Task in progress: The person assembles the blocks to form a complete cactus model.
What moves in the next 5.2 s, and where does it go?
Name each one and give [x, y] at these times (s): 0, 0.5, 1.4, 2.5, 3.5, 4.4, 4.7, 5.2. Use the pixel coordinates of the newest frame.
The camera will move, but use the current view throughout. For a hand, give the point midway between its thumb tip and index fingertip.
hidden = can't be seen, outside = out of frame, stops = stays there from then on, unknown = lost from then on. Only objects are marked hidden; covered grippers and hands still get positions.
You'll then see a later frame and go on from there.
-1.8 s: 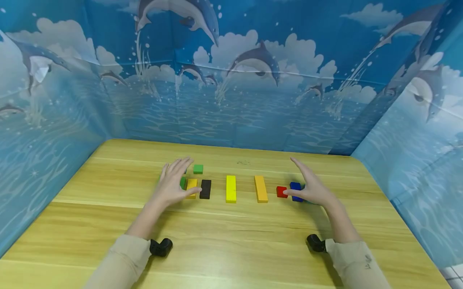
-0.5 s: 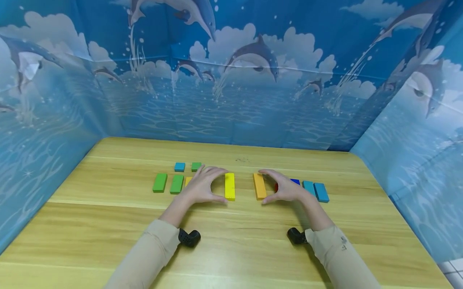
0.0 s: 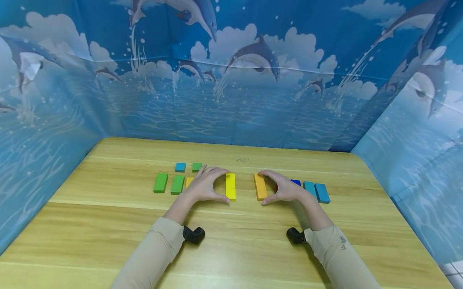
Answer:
long yellow block: [230, 186] [230, 186] [231, 187] [244, 225] [247, 256] [248, 260] stops
left hand: [237, 186] [237, 187] [238, 188] [250, 227] [254, 258] [255, 263] stops

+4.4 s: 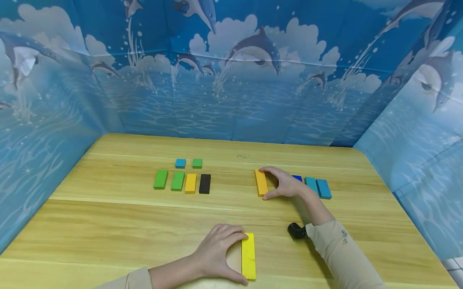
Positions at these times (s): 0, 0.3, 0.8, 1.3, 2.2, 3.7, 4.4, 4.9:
long orange block: [261, 182] [261, 183] [259, 184] [252, 195] [248, 208] [247, 216] stops
left hand: [255, 259] [255, 260] [255, 260] [254, 262] [254, 265] [255, 246] [256, 247] [257, 250]
right hand: [268, 183] [268, 183] [265, 183] [257, 195] [253, 209] stops

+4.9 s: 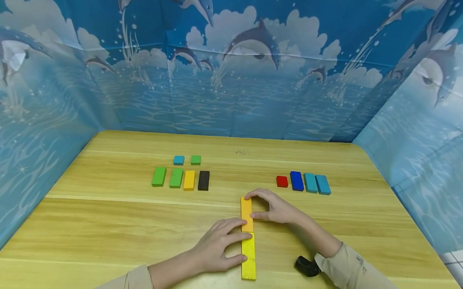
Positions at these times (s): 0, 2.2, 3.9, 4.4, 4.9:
left hand: [257, 247] [255, 229] [255, 228] unknown
right hand: [254, 208] [254, 208] [291, 181] stops

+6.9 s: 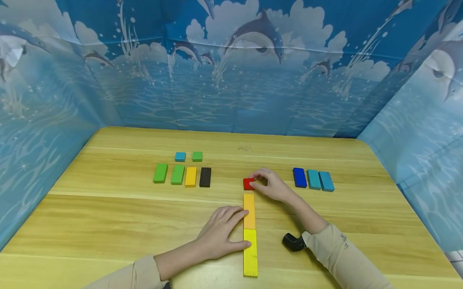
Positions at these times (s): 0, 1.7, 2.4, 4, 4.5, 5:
dark blue block: [300, 177] [300, 177] [300, 177] [300, 177] [300, 177] [289, 180]
right hand: [257, 182] [256, 188] [256, 187] [308, 176] [308, 177] [298, 180]

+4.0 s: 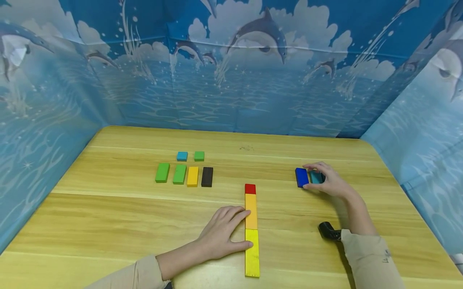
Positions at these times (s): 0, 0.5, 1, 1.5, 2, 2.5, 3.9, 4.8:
dark blue block: [302, 177] [302, 178] [291, 180] [284, 183] [282, 186] [280, 188] [273, 199] [269, 206]
right hand: [311, 177] [311, 178] [301, 181] [294, 180] [292, 181] [291, 186] [287, 200] [283, 208]

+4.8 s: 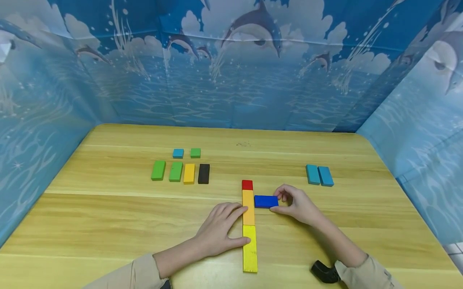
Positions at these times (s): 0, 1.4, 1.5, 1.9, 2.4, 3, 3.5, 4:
right hand: [279, 203] [280, 199] [282, 196] [309, 178] [332, 171] [334, 173] stops

